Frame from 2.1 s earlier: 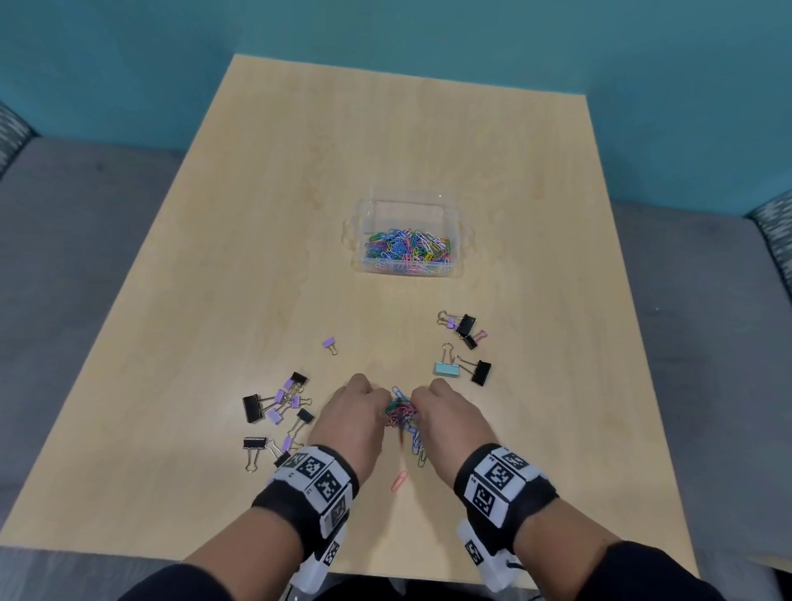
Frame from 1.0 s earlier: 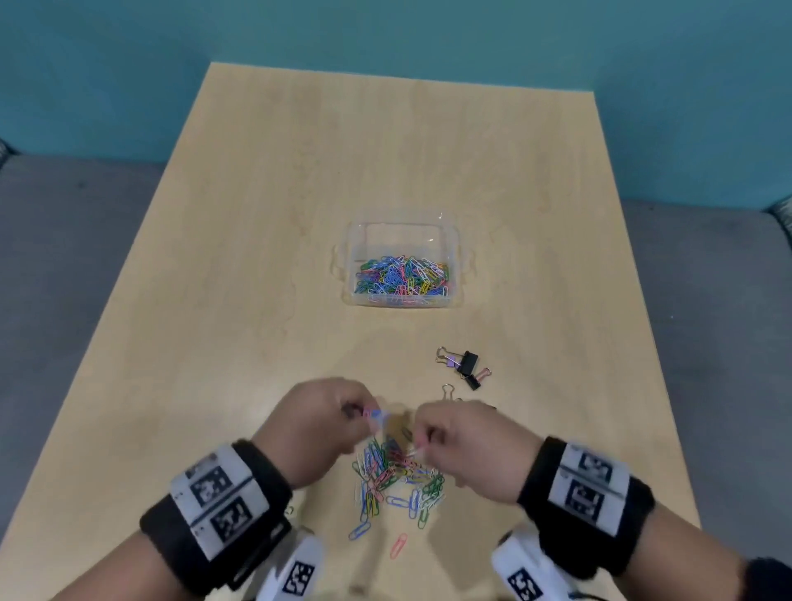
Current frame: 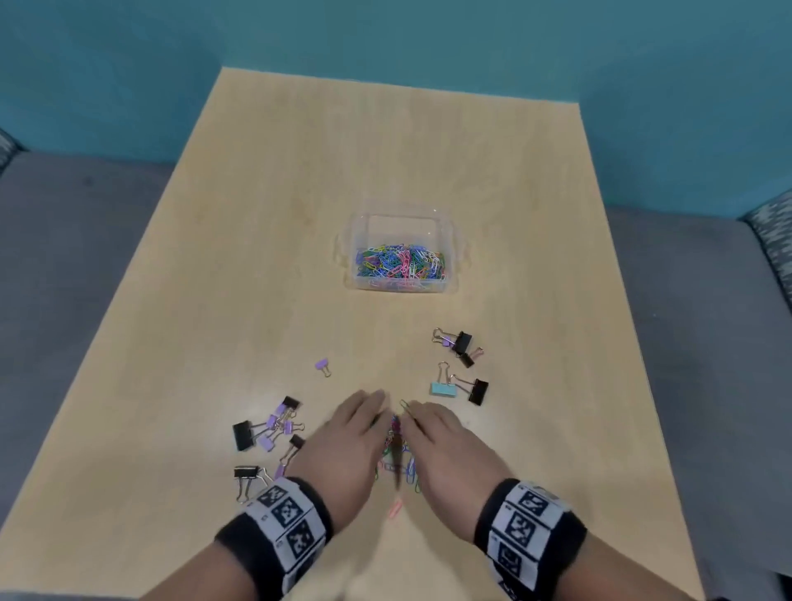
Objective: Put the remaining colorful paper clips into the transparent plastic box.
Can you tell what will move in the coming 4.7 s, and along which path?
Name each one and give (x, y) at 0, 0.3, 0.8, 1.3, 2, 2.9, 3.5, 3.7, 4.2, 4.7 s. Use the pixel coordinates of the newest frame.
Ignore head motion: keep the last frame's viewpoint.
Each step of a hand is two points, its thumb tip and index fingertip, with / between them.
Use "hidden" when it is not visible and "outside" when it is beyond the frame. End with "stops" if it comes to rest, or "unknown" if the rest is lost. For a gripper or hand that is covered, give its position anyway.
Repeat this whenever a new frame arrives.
bunch of colorful paper clips: (396, 454) (398, 453) (391, 427) (394, 423) (397, 432) (392, 434) (392, 434) (394, 441) (393, 417) (397, 427)
left hand: (361, 462)/(383, 416) (369, 515)/(360, 450) (381, 438)/(380, 428) (365, 444)/(369, 442) (376, 416)/(377, 413) (360, 377)/(361, 381) (354, 467)/(352, 443) (367, 495)/(356, 417) (383, 424)/(389, 406) (360, 438)/(369, 435)
right hand: (429, 471)/(408, 422) (435, 506)/(433, 440) (417, 444)/(404, 432) (416, 432)/(415, 431) (423, 427)/(430, 428) (446, 399)/(434, 404) (429, 471)/(419, 459) (428, 490)/(427, 424) (409, 422)/(406, 416) (419, 417)/(421, 421)

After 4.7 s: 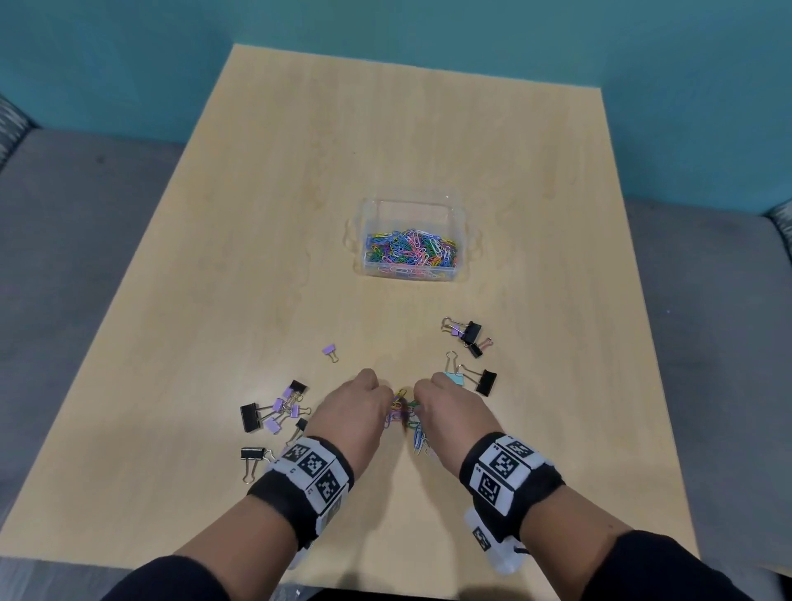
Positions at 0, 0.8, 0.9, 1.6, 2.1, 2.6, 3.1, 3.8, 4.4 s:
left hand: (366, 423)/(375, 421) (384, 263)/(383, 262) (395, 228)/(396, 229) (373, 445)/(372, 383) (372, 409)/(377, 411) (355, 416)/(375, 408) (363, 403)/(373, 403) (385, 241)/(391, 220) (370, 447)/(391, 432)
right hand: (425, 405)/(428, 409) (442, 279)/(445, 278) (437, 241)/(441, 241) (413, 457)/(420, 392) (429, 423)/(406, 410) (418, 411)/(422, 417) (421, 409)/(428, 412) (451, 234)/(446, 219) (430, 457)/(402, 416)

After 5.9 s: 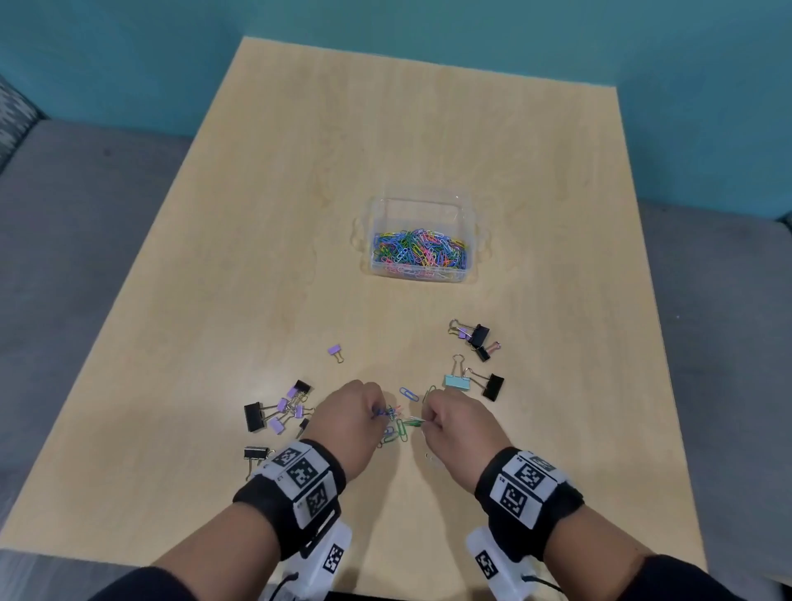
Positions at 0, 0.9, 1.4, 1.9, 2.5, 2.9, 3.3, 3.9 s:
bunch of colorful paper clips: (398, 421) (391, 429) (394, 438) (400, 437) (401, 434) (403, 434) (412, 369) (423, 238)
left hand: (381, 412)/(379, 417) (380, 318)/(394, 302) (364, 445)/(388, 430) (377, 434)/(394, 410) (381, 420)/(384, 413) (375, 425)/(383, 427) (390, 361)/(380, 360) (383, 231)/(382, 227)
right hand: (433, 421)/(432, 428) (463, 335)/(444, 327) (458, 489)/(424, 449) (431, 451)/(421, 431) (437, 438)/(425, 442) (434, 437)/(422, 438) (440, 386)/(438, 382) (473, 237)/(465, 232)

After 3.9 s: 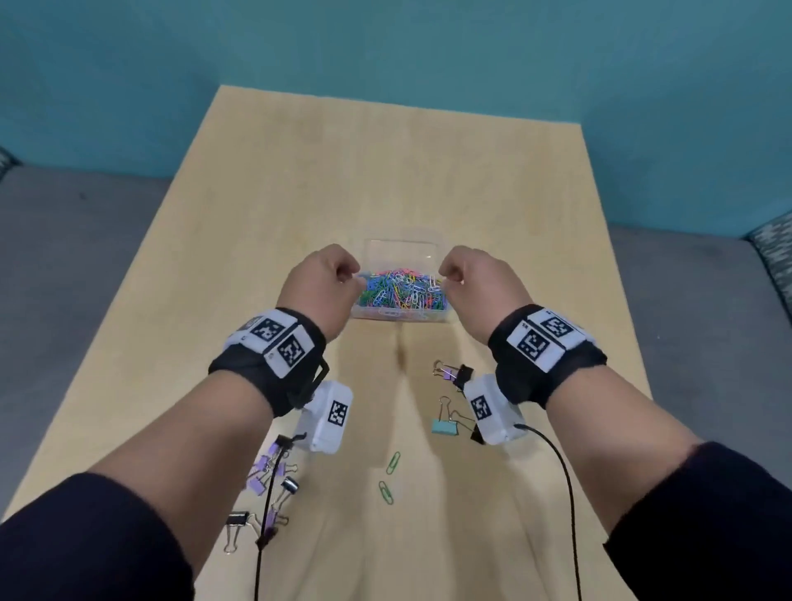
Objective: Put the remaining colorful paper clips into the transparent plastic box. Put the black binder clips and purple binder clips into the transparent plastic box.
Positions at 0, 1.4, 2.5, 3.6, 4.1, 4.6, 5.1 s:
medium black binder clip: (463, 375) (463, 375) (463, 375) hidden (465, 373) (459, 380) (445, 352)
left hand: (361, 280)/(359, 275) (348, 501)/(363, 504) (363, 489)/(368, 495) (382, 292)/(388, 279) (469, 377)/(448, 367) (465, 389)/(462, 373) (463, 398)/(452, 392)
right hand: (451, 281)/(443, 276) (422, 487)/(412, 491) (415, 497)/(401, 491) (434, 296)/(427, 287) (507, 383)/(488, 375) (490, 394)/(476, 385) (497, 393)/(485, 387)

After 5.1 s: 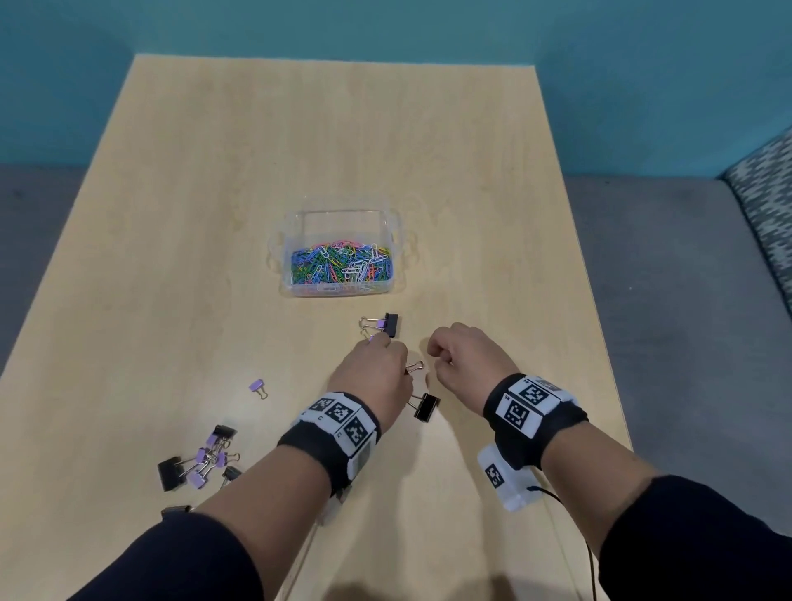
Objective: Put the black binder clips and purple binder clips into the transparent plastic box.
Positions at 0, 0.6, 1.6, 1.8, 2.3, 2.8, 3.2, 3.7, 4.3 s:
large black binder clip: (426, 406) (426, 406) (428, 409) (438, 397) (428, 405) (418, 413) (422, 374) (422, 366) (422, 357)
teal binder clip: (392, 401) (392, 401) (392, 401) (392, 401) (388, 397) (412, 385) (415, 375) (419, 361) (424, 344)
medium black binder clip: (391, 325) (391, 325) (391, 325) (391, 325) (391, 325) (391, 325) (391, 325) (393, 323) (406, 317)
medium black binder clip: (176, 511) (176, 511) (176, 511) (176, 511) (176, 511) (175, 512) (176, 518) (108, 516) hidden
small black binder clip: (407, 369) (341, 390) stops
left hand: (408, 370)/(397, 364) (336, 415)/(332, 402) (167, 493)/(161, 451) (187, 478)/(177, 465) (101, 509)/(112, 503) (182, 507)/(152, 518) (173, 516)/(147, 530) (104, 503)/(107, 513) (185, 441)/(179, 427)
right hand: (444, 362)/(432, 357) (420, 362)/(415, 366) (423, 419)/(424, 405) (433, 418)/(434, 418) (352, 404)/(391, 393) (393, 391)/(394, 397) (405, 354)/(407, 352) (384, 334)/(396, 324) (390, 332)/(388, 333)

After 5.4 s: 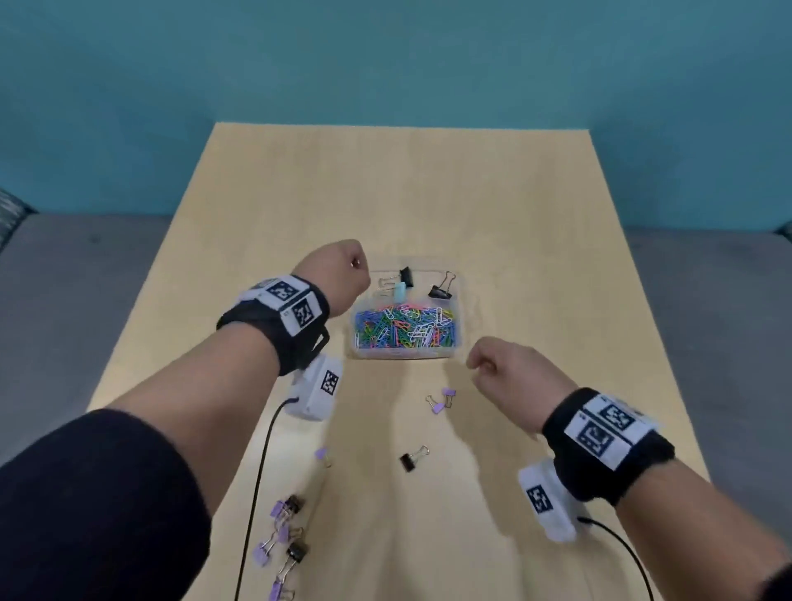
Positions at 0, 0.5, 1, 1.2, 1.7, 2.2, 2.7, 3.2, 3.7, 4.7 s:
small black binder clip: (293, 503) (293, 503) (293, 503) (293, 503) (293, 503) (311, 493) (277, 505) (239, 517) hidden hidden
small purple binder clip: (321, 454) hidden hidden hidden (246, 487) hidden hidden hidden hidden hidden
small purple binder clip: (437, 408) (437, 408) (437, 408) (437, 408) (428, 404) (463, 407) hidden hidden hidden hidden
small purple binder clip: (449, 393) (450, 395) hidden hidden hidden (475, 420) hidden hidden hidden (506, 451)
left hand: (357, 274)/(364, 277) (363, 292)/(359, 282) (330, 439)/(320, 434) (326, 446)/(327, 443) (250, 466)/(259, 467) (310, 498)/(291, 502) (312, 484)/(301, 479) (246, 497)/(247, 489) (304, 515)/(287, 514) (370, 289)/(376, 278)
right hand: (484, 370)/(472, 370) (463, 405)/(442, 386) (461, 399)/(463, 394) (478, 409)/(460, 405) (426, 407)/(437, 398) (467, 407)/(450, 400) (389, 465)/(409, 456) (411, 470)/(412, 458) (414, 474)/(423, 478) (485, 428)/(482, 423)

